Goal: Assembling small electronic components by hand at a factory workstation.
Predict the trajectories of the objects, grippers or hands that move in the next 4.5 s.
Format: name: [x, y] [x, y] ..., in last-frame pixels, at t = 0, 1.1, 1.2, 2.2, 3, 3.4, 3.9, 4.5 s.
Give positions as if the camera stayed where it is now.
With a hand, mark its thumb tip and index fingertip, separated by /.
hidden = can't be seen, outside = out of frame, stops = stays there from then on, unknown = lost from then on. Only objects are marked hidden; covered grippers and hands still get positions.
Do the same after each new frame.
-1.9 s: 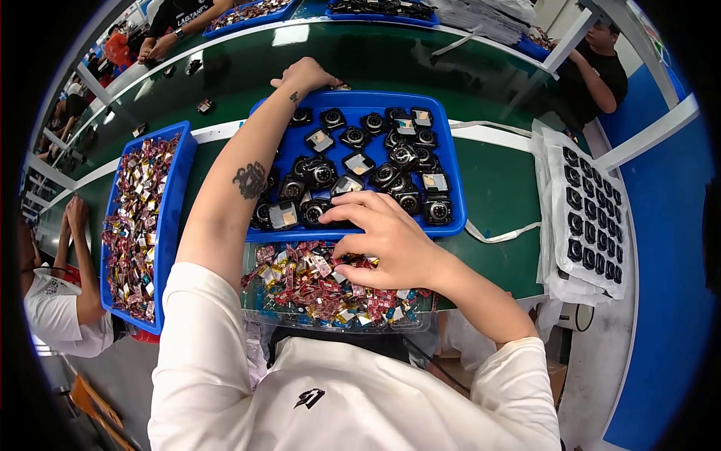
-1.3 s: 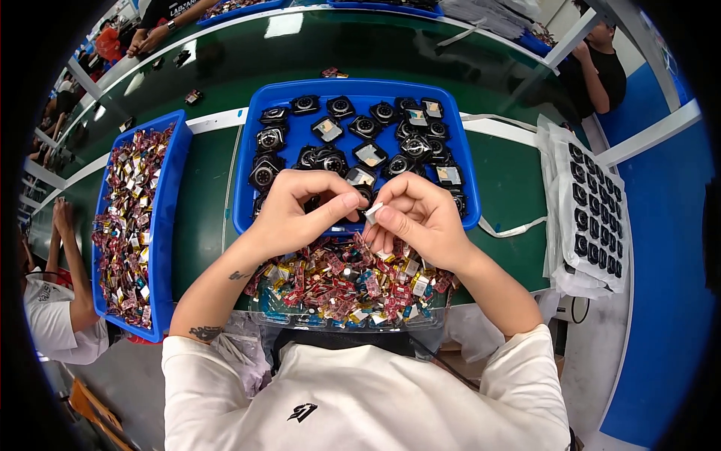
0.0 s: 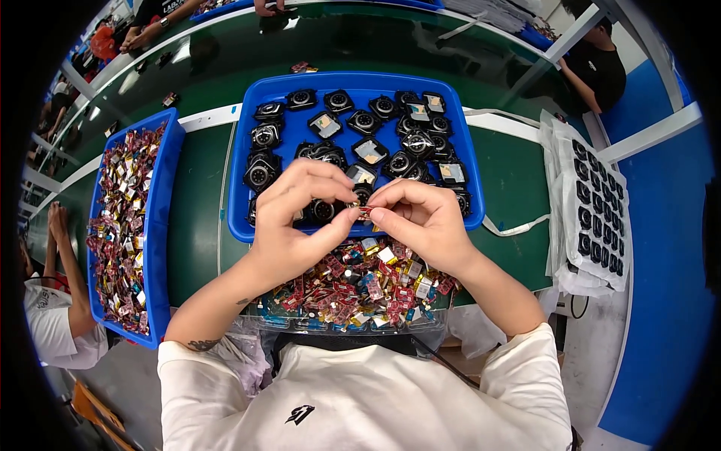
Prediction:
red circuit board with battery and wires: [364, 212] [369, 215] [369, 215] [374, 220] [361, 229] [361, 230] [317, 181] [310, 185]
left hand: [353, 214]/[349, 196] [356, 226]/[364, 208] [356, 227]/[365, 210] [362, 232]/[364, 214] [364, 234]/[365, 224] [366, 235]/[364, 227] [324, 176]/[329, 177] [322, 175]/[328, 173]
right hand: [373, 217]/[366, 205] [380, 197]/[370, 209] [380, 197]/[369, 211] [385, 212]/[386, 204] [385, 226]/[379, 226] [377, 231]/[377, 230] [374, 253]/[376, 240] [393, 235]/[380, 182]

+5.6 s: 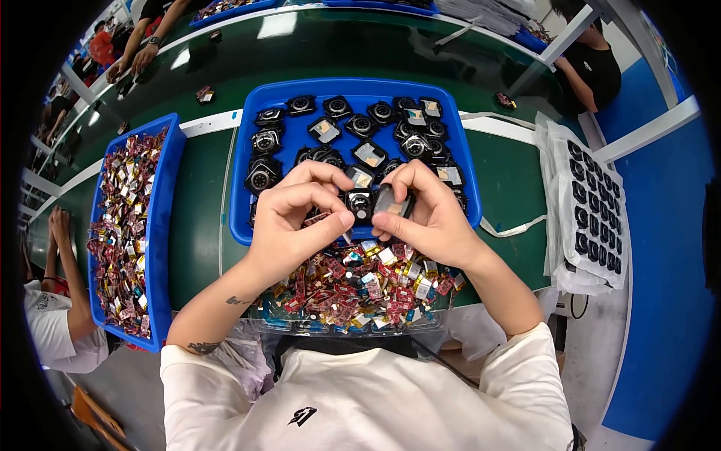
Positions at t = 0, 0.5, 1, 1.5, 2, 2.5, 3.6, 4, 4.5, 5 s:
red circuit board with battery and wires: [335, 215] [345, 219] [350, 224] [366, 217] [369, 210] [357, 121] [213, 90] stops
black watch case: [392, 207] [370, 217] [368, 219] [382, 215] [381, 208] [377, 123] [205, 96] stops
red circuit board with battery and wires: hidden hidden hidden hidden hidden hidden [380, 245] [379, 215] [375, 201] [361, 203]
left hand: [349, 219]/[346, 216] [354, 219]/[353, 215] [357, 226]/[356, 215] [358, 231]/[353, 228] [356, 214]/[349, 199] [346, 117]/[338, 121] [359, 185]/[360, 190] [362, 226]/[363, 218] [360, 208]/[356, 202] [361, 213]/[347, 207]
right hand: [378, 221]/[392, 202] [366, 232]/[354, 200] [373, 215]/[355, 197] [377, 212]/[367, 195] [374, 213]/[371, 191] [395, 202]/[409, 162] [382, 222]/[377, 214] [386, 210]/[387, 179] [392, 199]/[396, 178] [393, 204]/[389, 186]

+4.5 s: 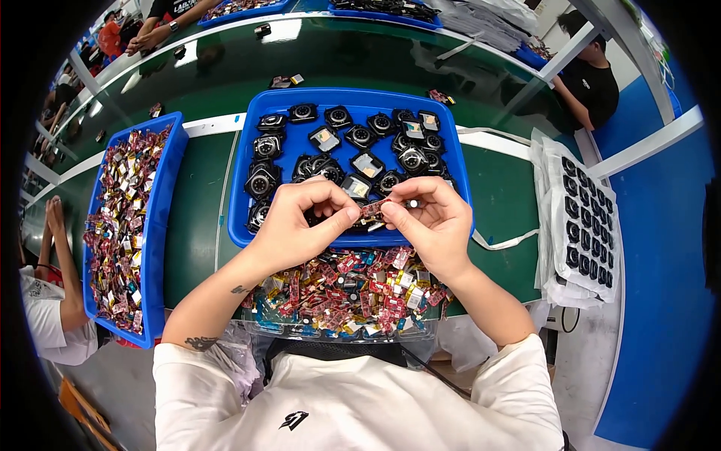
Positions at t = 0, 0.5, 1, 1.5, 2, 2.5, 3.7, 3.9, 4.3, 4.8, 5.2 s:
red circuit board with battery and wires: [371, 211] [358, 213] [345, 221] [321, 191] [321, 184] [323, 206] [334, 218] stops
black watch case: hidden hidden hidden hidden [384, 215] [389, 196] [368, 216] stops
left hand: [355, 217]/[351, 211] [357, 222]/[343, 216] [362, 228]/[358, 225] [331, 184]/[335, 184] [329, 176]/[336, 178] [347, 206]/[347, 205] [354, 215]/[353, 211] stops
right hand: [387, 210]/[391, 189] [388, 215]/[385, 197] [384, 218]/[387, 203] [379, 250]/[377, 220] [363, 228]/[372, 200] [379, 216]/[399, 205] [372, 219]/[367, 198] stops

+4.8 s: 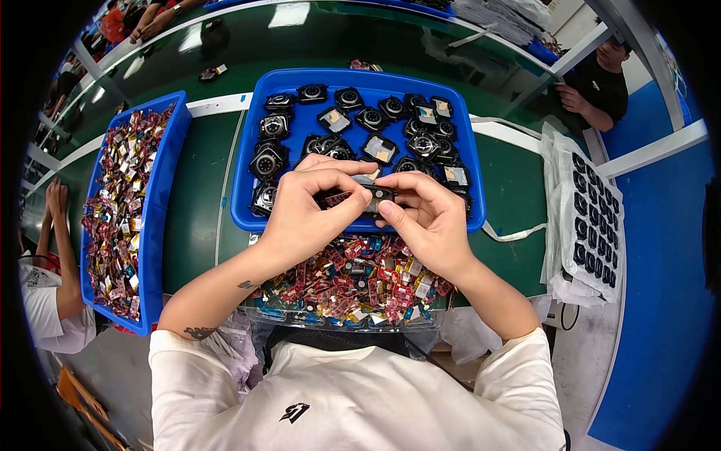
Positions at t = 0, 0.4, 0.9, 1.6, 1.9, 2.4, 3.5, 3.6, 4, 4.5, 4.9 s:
red circuit board with battery and wires: [342, 200] [341, 203] [371, 195] [381, 196] [391, 204] [394, 192] [447, 84] stops
black watch case: [379, 200] [378, 202] [389, 195] [396, 194] [407, 199] [406, 186] [449, 87] stops
red circuit board with battery and wires: hidden hidden hidden hidden hidden hidden [386, 260] [387, 248] [392, 245] [390, 238] [388, 223]
left hand: [364, 198]/[364, 194] [364, 202]/[363, 197] [366, 201]/[365, 186] [368, 209]/[363, 199] [373, 208]/[370, 203] [370, 198]/[348, 202] [369, 187]/[361, 199] [370, 192]/[363, 203] [378, 226]/[385, 220] [375, 233]/[377, 222] [370, 226]/[368, 218]
right hand: [383, 205]/[378, 180] [382, 205]/[378, 185] [395, 187]/[394, 174] [398, 190]/[399, 175] [394, 202]/[405, 188] [397, 188]/[401, 175] [397, 247]/[390, 240] [396, 248]/[395, 239] [392, 257]/[387, 189] [394, 248]/[393, 209] [390, 241]/[389, 216]

